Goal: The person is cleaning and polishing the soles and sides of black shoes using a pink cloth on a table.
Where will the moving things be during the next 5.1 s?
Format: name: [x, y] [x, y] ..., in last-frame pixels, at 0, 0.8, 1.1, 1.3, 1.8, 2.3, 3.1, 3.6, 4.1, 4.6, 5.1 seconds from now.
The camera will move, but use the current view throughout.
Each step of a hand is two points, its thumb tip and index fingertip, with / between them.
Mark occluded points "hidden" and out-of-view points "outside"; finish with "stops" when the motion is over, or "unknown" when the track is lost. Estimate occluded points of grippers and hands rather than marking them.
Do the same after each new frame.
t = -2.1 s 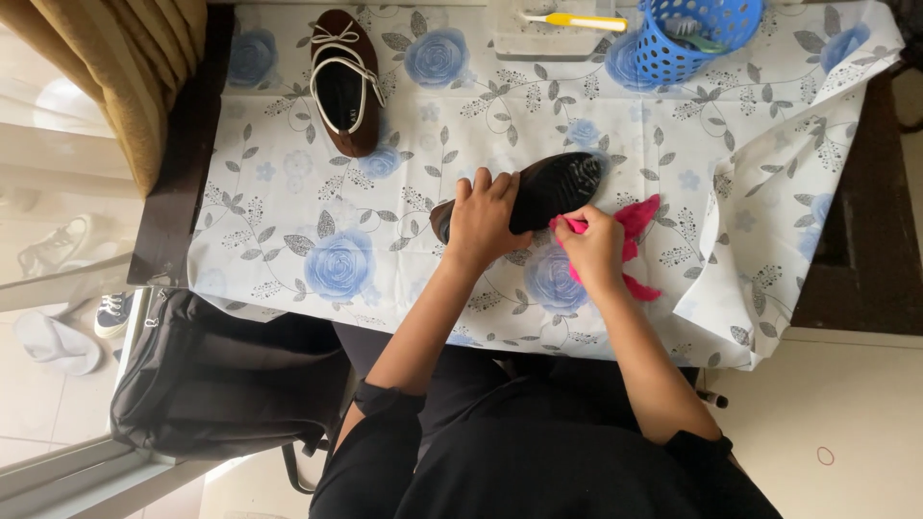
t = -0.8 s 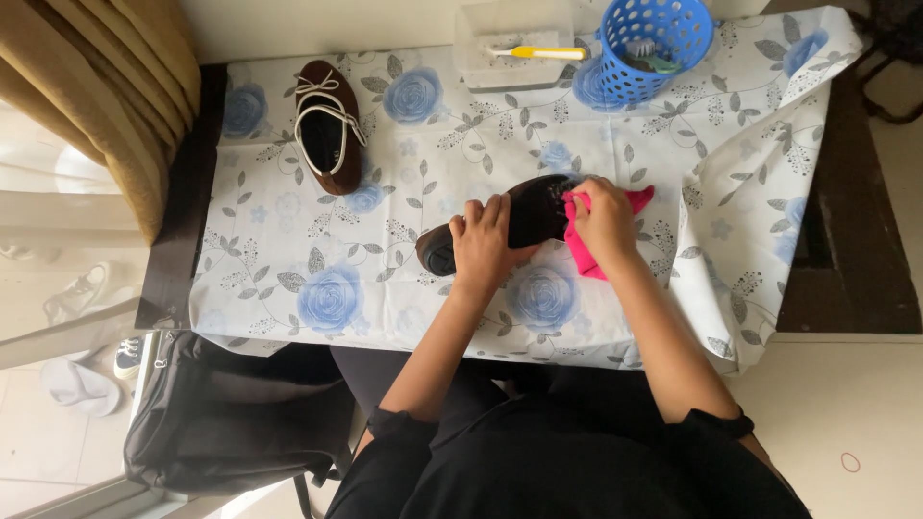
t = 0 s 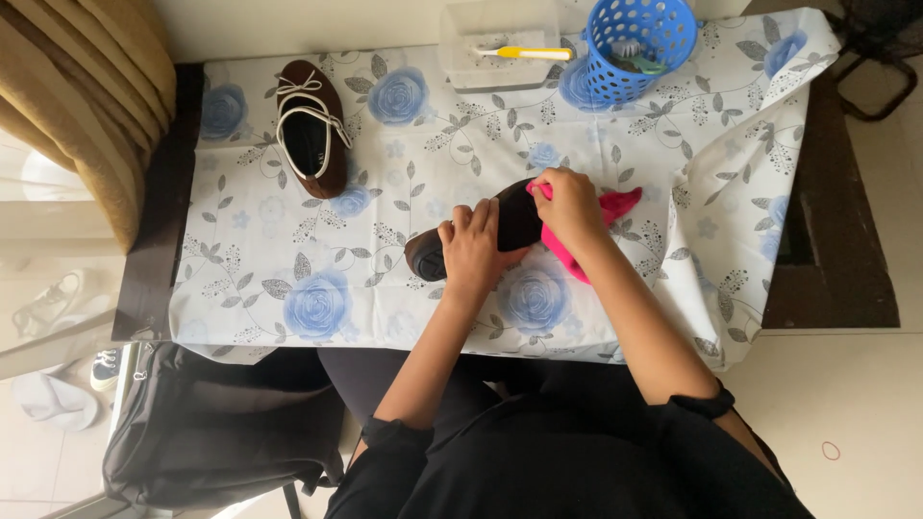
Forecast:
pink cloth: [580, 226] [582, 243] [577, 235] [579, 240] [578, 232] [589, 249] [589, 228] [593, 227] [602, 236] [614, 241] [610, 239]
left hand: [526, 254]/[493, 202] [525, 253]/[493, 201] [524, 255]/[493, 200] [525, 254]/[493, 202] [525, 255]/[493, 199] [547, 269]/[543, 245] [535, 257]/[514, 188] [532, 247]/[514, 188] stops
right hand: [536, 189]/[536, 187] [549, 206]/[547, 209] [548, 185]/[551, 185] [544, 199]/[545, 206] [556, 234]/[561, 206] [580, 309]/[613, 228] [586, 214]/[576, 188] [551, 212]/[559, 199] [561, 231]/[566, 229] [579, 223]/[576, 220] [560, 242]/[550, 236]

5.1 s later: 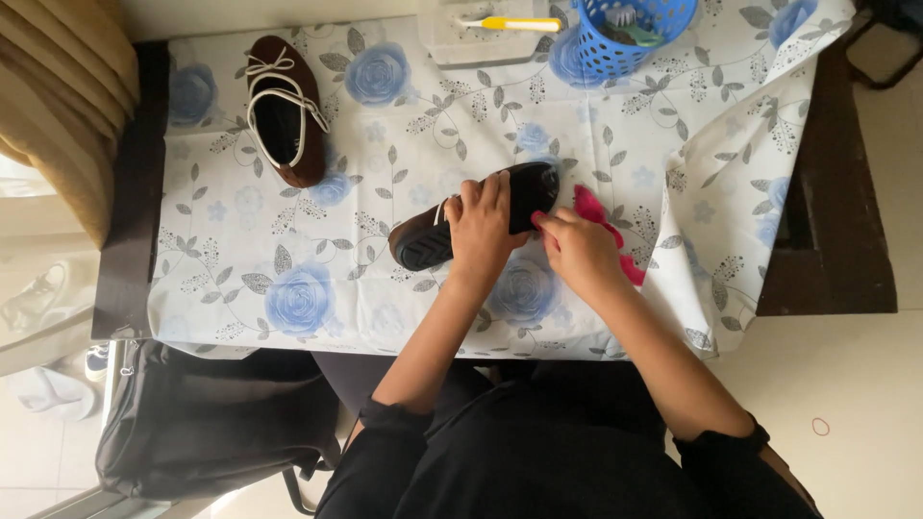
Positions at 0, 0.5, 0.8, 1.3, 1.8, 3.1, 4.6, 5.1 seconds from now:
pink cloth: [600, 228] [598, 230] [600, 234] [604, 233] [602, 241] [610, 214] [597, 222] [589, 206]
left hand: [522, 235]/[502, 175] [522, 238]/[503, 177] [522, 240]/[502, 179] [521, 240]/[502, 179] [508, 251]/[499, 180] [530, 245]/[508, 181] stops
right hand: [548, 232]/[538, 225] [545, 231]/[535, 223] [535, 229]/[528, 220] [539, 229]/[534, 224] [534, 243]/[524, 237] [554, 187]/[555, 181] [581, 199]/[576, 194] [551, 170]/[551, 162]

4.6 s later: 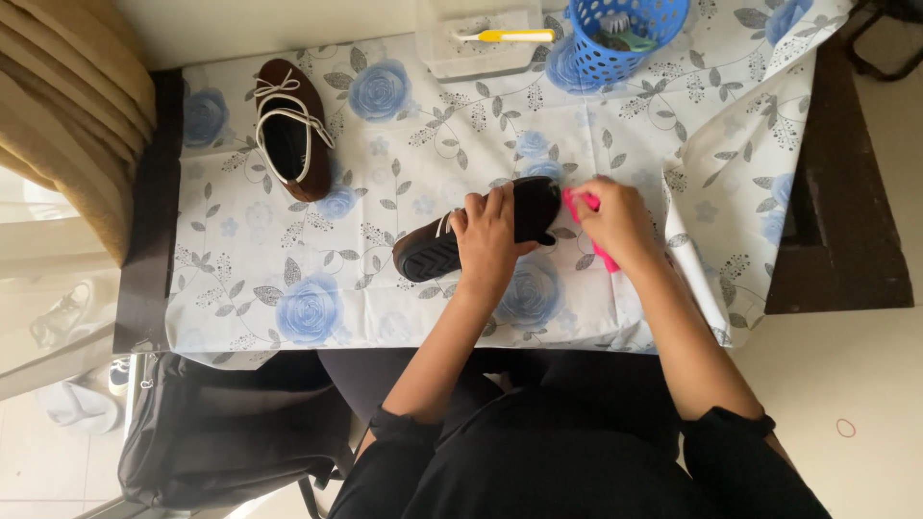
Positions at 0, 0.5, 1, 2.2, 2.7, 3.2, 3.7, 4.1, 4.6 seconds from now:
brown flat shoe with white trim and black sole: [479, 228] [478, 229] [474, 230] [477, 230] [474, 232] [474, 231] [471, 228] [492, 206] [494, 209]
pink cloth: [594, 225] [585, 209] [594, 214] [597, 211] [599, 249] [592, 263] [610, 238] [622, 235] [622, 235]
left hand: [531, 251]/[505, 188] [530, 252]/[504, 190] [527, 251]/[502, 190] [529, 251]/[503, 190] [526, 253]/[502, 185] [481, 269]/[462, 221] [479, 262]/[459, 223] [506, 216]/[485, 209] [461, 224]/[450, 211]
right hand: [577, 203]/[572, 197] [546, 175]/[546, 167] [573, 185]/[570, 178] [548, 176]/[541, 171] [552, 245]/[551, 237] [521, 258]/[526, 259] [614, 182]/[622, 173] [522, 240]/[535, 205] [501, 260]/[516, 223]

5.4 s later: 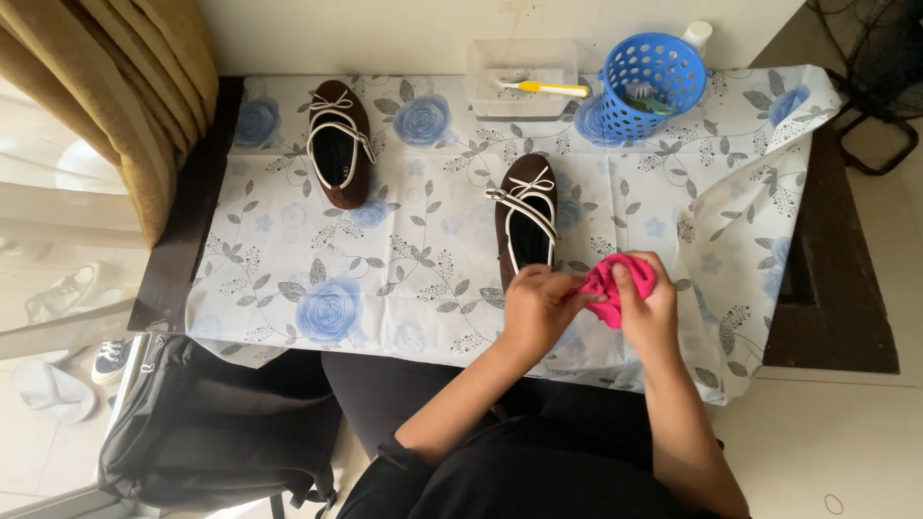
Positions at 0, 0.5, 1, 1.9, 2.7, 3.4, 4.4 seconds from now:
pink cloth: [616, 287] [494, 190] [514, 198] [490, 282] [531, 302] [549, 169] [516, 180]
left hand: [595, 298]/[584, 285] [531, 291]/[523, 289] [530, 293]/[523, 276] [441, 298]/[409, 261] [562, 326]/[532, 267] [521, 295]/[524, 276] [519, 300]/[511, 265]
right hand: [614, 264]/[614, 263] [509, 220]/[505, 206] [506, 228]/[499, 212] [505, 280]/[495, 284] [518, 318]/[524, 300] [552, 183]/[557, 159] [529, 185]/[519, 171]

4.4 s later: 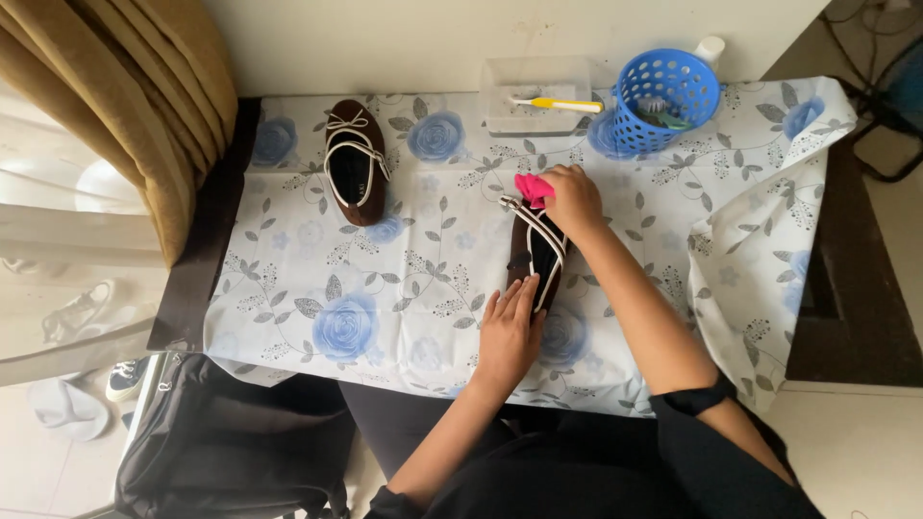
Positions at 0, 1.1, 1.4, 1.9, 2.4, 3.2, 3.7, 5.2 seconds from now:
pink cloth: [535, 190] [576, 197] [576, 285] [569, 250] [516, 217] [514, 226] [564, 268] [590, 287]
left hand: [542, 311]/[534, 276] [565, 269]/[545, 217] [554, 263]/[549, 225] [553, 265]/[543, 229] [539, 287]/[518, 257] [531, 283]/[505, 246] [530, 277]/[534, 275] [534, 274]/[533, 256]
right hand: [548, 195]/[539, 181] [573, 207]/[581, 186] [563, 292]/[566, 293] [565, 269]/[567, 256] [536, 230]/[512, 217] [524, 238]/[512, 208] [559, 273]/[563, 247] [592, 300]/[587, 285]

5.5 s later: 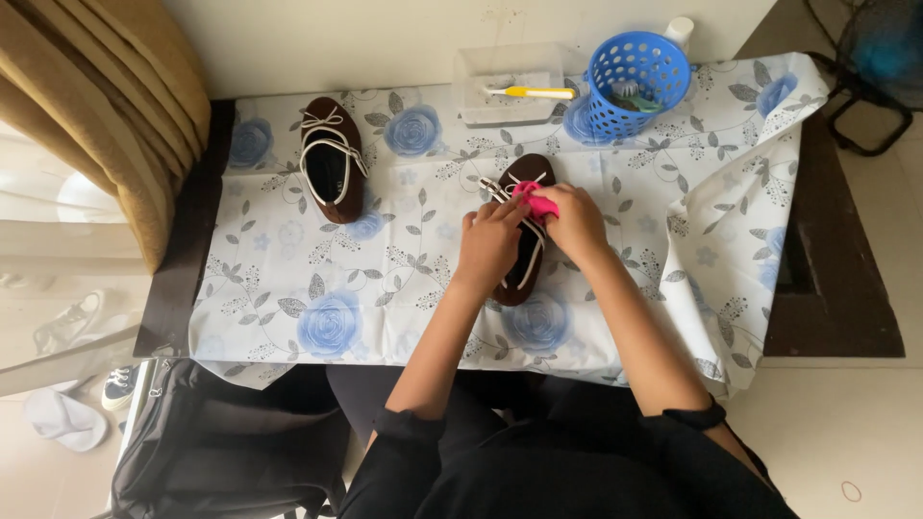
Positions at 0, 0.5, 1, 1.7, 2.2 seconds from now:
pink cloth: [535, 200] [579, 178] [591, 182] [591, 182] [577, 174]
left hand: [515, 235]/[527, 212] [489, 204]/[501, 177] [489, 233]/[492, 218] [498, 244]/[489, 213] [474, 232]/[482, 214]
right hand: [546, 212]/[533, 193] [560, 201]/[569, 168] [556, 210]/[546, 192] [544, 225]/[532, 209] [588, 182]/[582, 164]

